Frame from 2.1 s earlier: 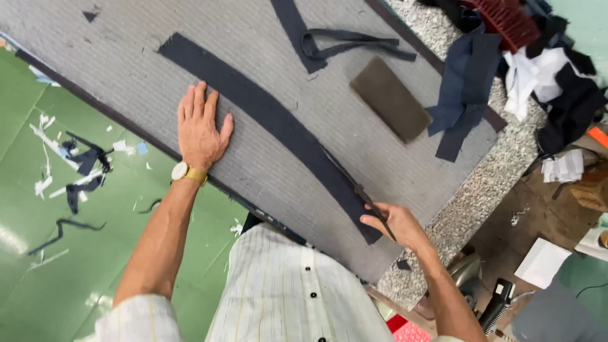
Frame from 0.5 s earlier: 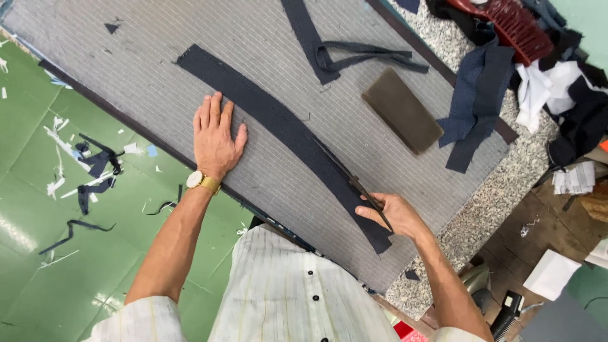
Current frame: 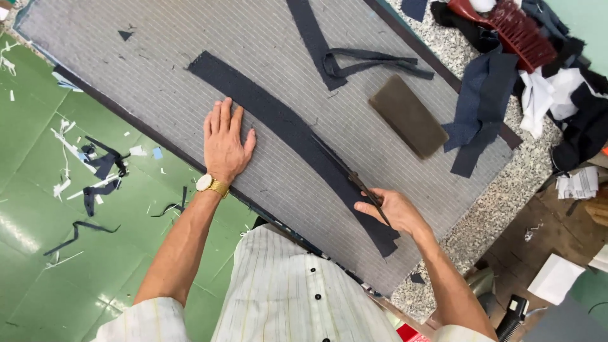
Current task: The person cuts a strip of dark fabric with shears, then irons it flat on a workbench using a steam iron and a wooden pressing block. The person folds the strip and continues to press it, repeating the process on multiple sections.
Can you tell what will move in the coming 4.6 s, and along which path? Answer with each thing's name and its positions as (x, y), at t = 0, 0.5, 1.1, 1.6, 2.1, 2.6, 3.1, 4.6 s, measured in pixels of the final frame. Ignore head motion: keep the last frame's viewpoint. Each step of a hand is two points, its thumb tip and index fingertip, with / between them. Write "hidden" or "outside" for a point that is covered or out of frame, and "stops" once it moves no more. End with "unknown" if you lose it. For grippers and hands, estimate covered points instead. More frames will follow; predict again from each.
large metal shears: (353, 178) (344, 172) (337, 164) (327, 154) (317, 146) (313, 139) (301, 132) (270, 109)
right hand: (356, 205)/(364, 197) (345, 200)/(354, 191) (341, 191)/(348, 185) (337, 185)/(344, 181) (320, 175)/(332, 168) (318, 168)/(331, 161) (308, 158)/(320, 155) (280, 141)/(293, 137)

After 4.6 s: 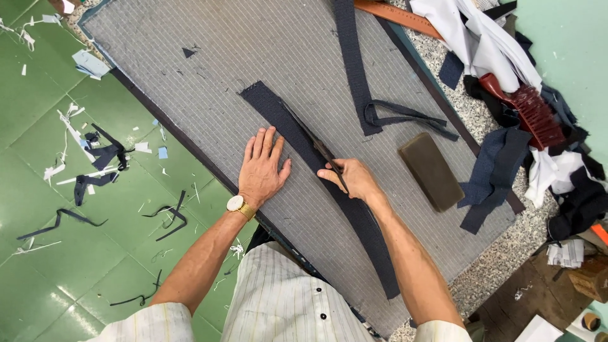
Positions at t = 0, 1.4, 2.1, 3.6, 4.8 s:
curved dark fabric strip: (330, 181) (330, 181) (330, 181) (325, 196) (321, 195)
large metal shears: (319, 146) (451, 262) (464, 237) (459, 244) (459, 244)
left hand: (291, 161)/(283, 139) (325, 145)/(324, 145) (177, 309)/(170, 306) (256, 115)/(268, 113) (373, 260)/(383, 253)
right hand: (320, 175)/(329, 172) (431, 281)/(446, 280) (442, 263)/(460, 255) (419, 302)/(426, 290) (400, 283)/(407, 277)

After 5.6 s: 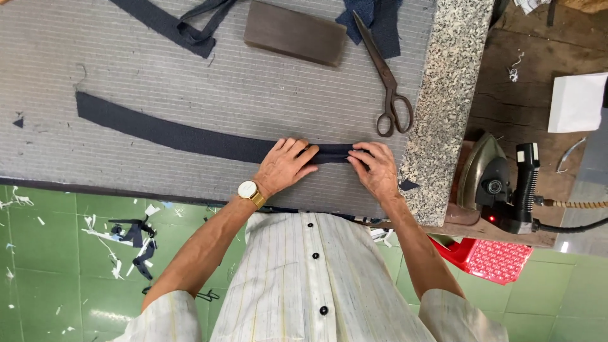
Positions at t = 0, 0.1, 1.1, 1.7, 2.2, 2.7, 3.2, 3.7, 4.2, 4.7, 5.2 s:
steam iron: (500, 187) (500, 187) (500, 187) (500, 187) (500, 187) (500, 187) (499, 188) (496, 204) (390, 187) (353, 168) (365, 170)
left hand: (318, 165)/(316, 151) (315, 161)/(314, 154) (310, 157)/(311, 158) (309, 162)/(313, 157) (306, 166)/(314, 156) (305, 167)/(313, 156) (304, 165)/(315, 154) (300, 172)/(312, 156) (295, 170)/(310, 159) (281, 156)/(290, 151) (277, 155)/(287, 150)
right hand: (350, 157)/(349, 153) (350, 157)/(349, 154) (354, 156)/(351, 155) (354, 160)/(352, 158) (355, 158)/(354, 158) (399, 190)/(403, 189) (505, 172)/(547, 151) (502, 179)/(515, 178) (364, 176)/(383, 151) (321, 165)/(332, 148) (343, 166)/(358, 149)

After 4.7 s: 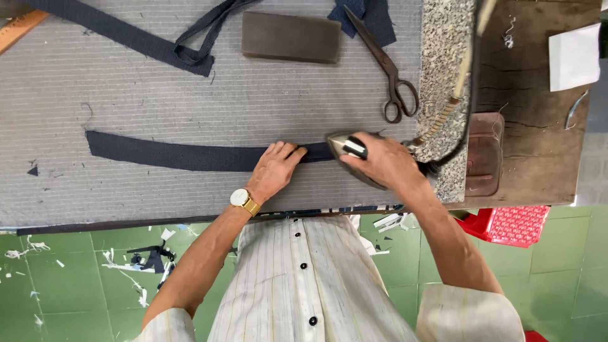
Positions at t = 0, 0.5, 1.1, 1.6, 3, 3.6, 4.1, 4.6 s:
curved dark fabric strip: (232, 159) (228, 157) (235, 155) (229, 156) (218, 157) (219, 157) (213, 157) (243, 158)
steam iron: (372, 159) (383, 157) (385, 156) (382, 156) (329, 156) (320, 156) (294, 149) (326, 154)
left hand: (297, 159)/(304, 153) (293, 159)/(302, 152) (292, 151)/(301, 151) (286, 158)/(291, 154) (255, 160)/(261, 157) (255, 160)/(258, 164) (240, 177)/(251, 161) (269, 108)/(266, 80)
right hand: (342, 161)/(348, 142) (362, 158)/(373, 139) (358, 156)/(369, 134) (356, 163)/(360, 138) (304, 162)/(308, 149) (295, 173)/(301, 148) (261, 168)/(268, 151) (292, 168)/(302, 159)

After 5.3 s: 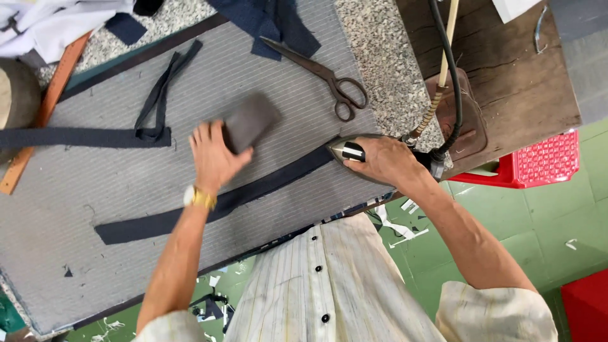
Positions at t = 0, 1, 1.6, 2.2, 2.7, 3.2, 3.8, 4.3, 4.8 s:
curved dark fabric strip: (237, 197) (237, 197) (237, 197) (237, 197) (237, 197) (237, 197) (237, 197) (237, 197) (220, 209)
steam iron: (376, 157) (392, 148) (393, 145) (391, 144) (389, 144) (391, 148) (387, 148) (381, 151) (332, 184)
brown wooden pressing block: (244, 125) (304, 167) (304, 167) (304, 167) (304, 167) (302, 169) (305, 166) (252, 130) (230, 122)
left hand: (254, 153)/(223, 125) (409, 192)/(400, 190) (400, 166)/(391, 155) (400, 168)/(389, 152) (401, 166)/(388, 155) (354, 169)/(337, 150) (306, 187)/(294, 153) (248, 154)/(244, 137) (217, 228)/(208, 214)
right hand: (346, 161)/(356, 152) (363, 143)/(376, 128) (364, 142)/(377, 125) (362, 142)/(375, 126) (363, 140)/(377, 125) (363, 147)/(374, 125) (361, 145)/(374, 125) (358, 146)/(370, 125) (312, 193)/(320, 163)

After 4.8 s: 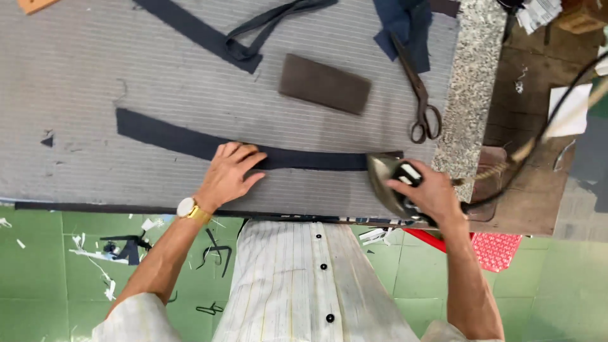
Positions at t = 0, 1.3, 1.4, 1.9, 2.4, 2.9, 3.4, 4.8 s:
curved dark fabric strip: (260, 158) (267, 154) (271, 155) (269, 154) (266, 154) (264, 154) (262, 154) (238, 149)
steam iron: (407, 188) (353, 168) (354, 169) (329, 170) (316, 168) (312, 167) (300, 160) (261, 149)
left hand: (265, 174)/(265, 157) (259, 163)/(270, 159) (260, 166)/(271, 159) (242, 164)/(266, 159) (235, 154)/(243, 151) (233, 151)/(235, 157) (219, 153)/(232, 153) (190, 145)/(200, 146)
right hand: (385, 187)/(400, 164) (325, 176)/(332, 149) (323, 177)/(331, 150) (296, 176)/(297, 158) (284, 174)/(295, 153) (281, 171)/(292, 152) (269, 162)/(279, 143) (233, 158)/(242, 138)

